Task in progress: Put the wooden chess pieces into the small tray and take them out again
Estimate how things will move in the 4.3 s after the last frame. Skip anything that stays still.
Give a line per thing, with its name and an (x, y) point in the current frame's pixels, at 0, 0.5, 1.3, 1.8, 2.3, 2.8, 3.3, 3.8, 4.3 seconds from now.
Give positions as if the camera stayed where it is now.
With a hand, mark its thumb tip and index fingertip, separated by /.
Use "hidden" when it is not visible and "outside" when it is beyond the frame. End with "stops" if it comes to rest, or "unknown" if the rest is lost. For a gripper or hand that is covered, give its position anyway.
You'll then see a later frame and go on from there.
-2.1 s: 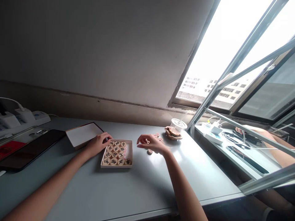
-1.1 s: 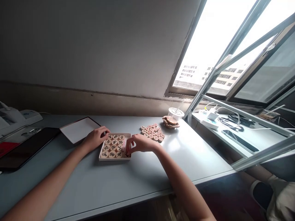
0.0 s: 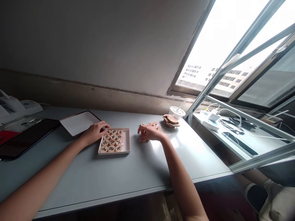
round wooden chess piece: (120, 132) (121, 140) (124, 132) (137, 128) (134, 127) hidden hidden hidden hidden
round wooden chess piece: (119, 137) (119, 137) (119, 137) (119, 137) (119, 145) (130, 133) (139, 130) (140, 130) hidden
round wooden chess piece: (119, 142) (119, 142) (119, 142) (119, 142) (119, 142) (119, 142) (119, 142) (119, 142) (123, 148)
left hand: (107, 129)/(109, 130) (111, 135)/(113, 136) stops
right hand: (142, 140)/(140, 133) (120, 142)/(116, 138) (126, 132)/(125, 131) (138, 126)/(137, 127) (124, 148)/(114, 146) (131, 136)/(130, 133) (138, 131)/(136, 132) (138, 131)/(134, 127) (126, 152)/(123, 145)

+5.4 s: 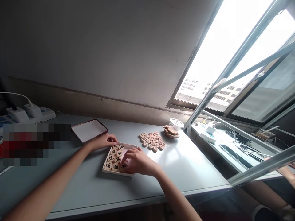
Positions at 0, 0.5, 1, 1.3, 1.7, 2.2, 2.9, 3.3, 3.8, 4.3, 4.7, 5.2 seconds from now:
round wooden chess piece: (124, 167) (149, 151) hidden hidden hidden hidden hidden hidden hidden hidden hidden hidden
round wooden chess piece: (121, 147) (121, 147) (122, 148) (130, 136) hidden hidden hidden hidden hidden hidden hidden hidden
round wooden chess piece: (119, 153) (119, 153) (119, 153) (119, 153) (119, 153) (131, 141) hidden hidden hidden hidden hidden hidden
round wooden chess piece: (118, 160) (118, 160) (118, 160) (118, 160) (118, 160) (118, 160) (118, 160) (126, 150) (140, 143) (144, 144) hidden hidden
right hand: (124, 171)/(122, 164) (149, 151)/(147, 146) (121, 154)/(120, 146) (128, 140)/(130, 135) (126, 149)/(125, 141) (130, 146)/(128, 142) (128, 150)/(124, 142) (127, 153)/(123, 148) (141, 147)/(136, 146) (144, 147)/(139, 148) (136, 150)/(131, 148) (116, 174)/(111, 170)

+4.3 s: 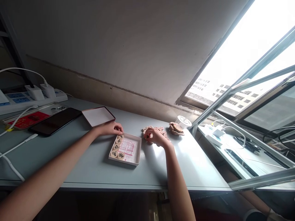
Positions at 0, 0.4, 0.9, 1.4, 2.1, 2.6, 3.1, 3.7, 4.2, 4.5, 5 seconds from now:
round wooden chess piece: (121, 156) (121, 156) (122, 155) (147, 144) (148, 142) (148, 142) (148, 142) (148, 142) hidden hidden hidden
round wooden chess piece: (120, 136) (120, 136) (120, 136) (120, 136) (118, 138) (130, 133) hidden hidden hidden hidden hidden
round wooden chess piece: (118, 141) (118, 141) (118, 141) (118, 141) (118, 141) (118, 141) (118, 141) (116, 145) (128, 135) (142, 134) (141, 130)
right hand: (150, 140)/(145, 140) (142, 141)/(138, 138) (122, 160)/(118, 155) (146, 144)/(144, 142) (118, 143)/(116, 136) (130, 136)/(131, 131) (118, 147)/(115, 141) (120, 147)/(116, 142) (128, 140)/(128, 135) (140, 136)/(138, 132) (115, 155)/(111, 148)

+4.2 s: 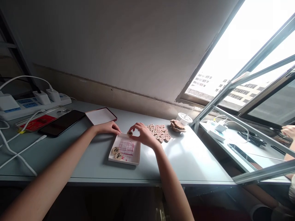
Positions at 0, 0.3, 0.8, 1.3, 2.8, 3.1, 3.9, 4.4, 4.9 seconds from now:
round wooden chess piece: (130, 133) (143, 132) (142, 128) hidden hidden hidden hidden hidden hidden
round wooden chess piece: (118, 156) (118, 156) (118, 156) (118, 156) (112, 157) (127, 145) hidden hidden hidden
folded white chessboard sheet with red lines: (125, 150) (125, 150) (125, 150) (125, 150) (125, 150) (125, 150) (125, 150) (130, 156) (160, 158)
left hand: (121, 134)/(121, 135) (121, 134)/(121, 135) (120, 134)/(121, 135) (120, 134)/(121, 136) (121, 135)/(120, 137) (121, 135)/(120, 137) (120, 136)/(119, 137) (122, 133)/(120, 136) (123, 127)/(122, 129)
right hand: (130, 137)/(130, 133) (141, 134)/(139, 130) (118, 152)/(114, 145) (123, 147)/(120, 142) (115, 162)/(109, 158) (128, 148)/(125, 143) (128, 150)/(127, 142) (131, 153)/(131, 150) (156, 156)/(159, 140)

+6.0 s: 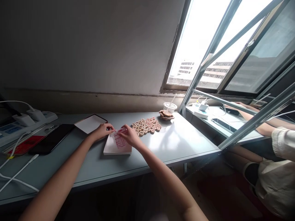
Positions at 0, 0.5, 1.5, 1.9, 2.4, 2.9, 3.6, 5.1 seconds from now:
round wooden chess piece: hidden hidden (137, 134) (126, 132) (115, 133) (114, 135) stops
round wooden chess piece: hidden hidden hidden hidden hidden hidden (137, 131) (119, 135)
left hand: (116, 130)/(114, 132) (117, 131)/(117, 132) (118, 138)/(119, 133) (118, 134)/(118, 132) (116, 133)/(118, 132) (117, 135)/(117, 133) (116, 136)/(117, 133) (120, 134)/(117, 133)
right hand: (119, 134)/(121, 131) (119, 136)/(119, 134) (136, 137)/(136, 133) (125, 134)/(127, 131) (117, 138)/(117, 136) (119, 150)/(115, 151) (136, 133)/(136, 131) (132, 128)/(134, 127)

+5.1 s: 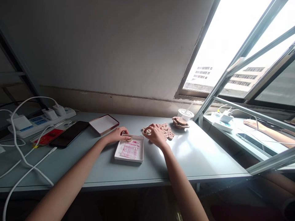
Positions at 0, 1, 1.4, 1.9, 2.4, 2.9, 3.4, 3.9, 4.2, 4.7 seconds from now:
round wooden chess piece: (145, 131) (135, 139) (135, 139) (134, 140) hidden hidden hidden (135, 140) stops
large black smartphone: (70, 134) (70, 134) (75, 136) (74, 139) (75, 138) (73, 138) (73, 140) (70, 141) stops
left hand: (131, 138)/(127, 136) (81, 128)/(80, 122) (81, 129)/(82, 123) (85, 128)/(82, 121) (93, 131)/(90, 124) (91, 132)/(91, 126) (84, 124)/(84, 124) (50, 131)/(55, 131) (47, 135)/(54, 135) (49, 136)/(56, 136)
right hand: (143, 133)/(145, 132) (133, 138)/(133, 137) (133, 139)/(132, 139) (133, 140)/(132, 139) (134, 141)/(132, 140) (134, 141)/(132, 141) (117, 143)/(113, 139) (77, 131)/(75, 131) (71, 134)/(71, 134) (71, 134)/(70, 136)

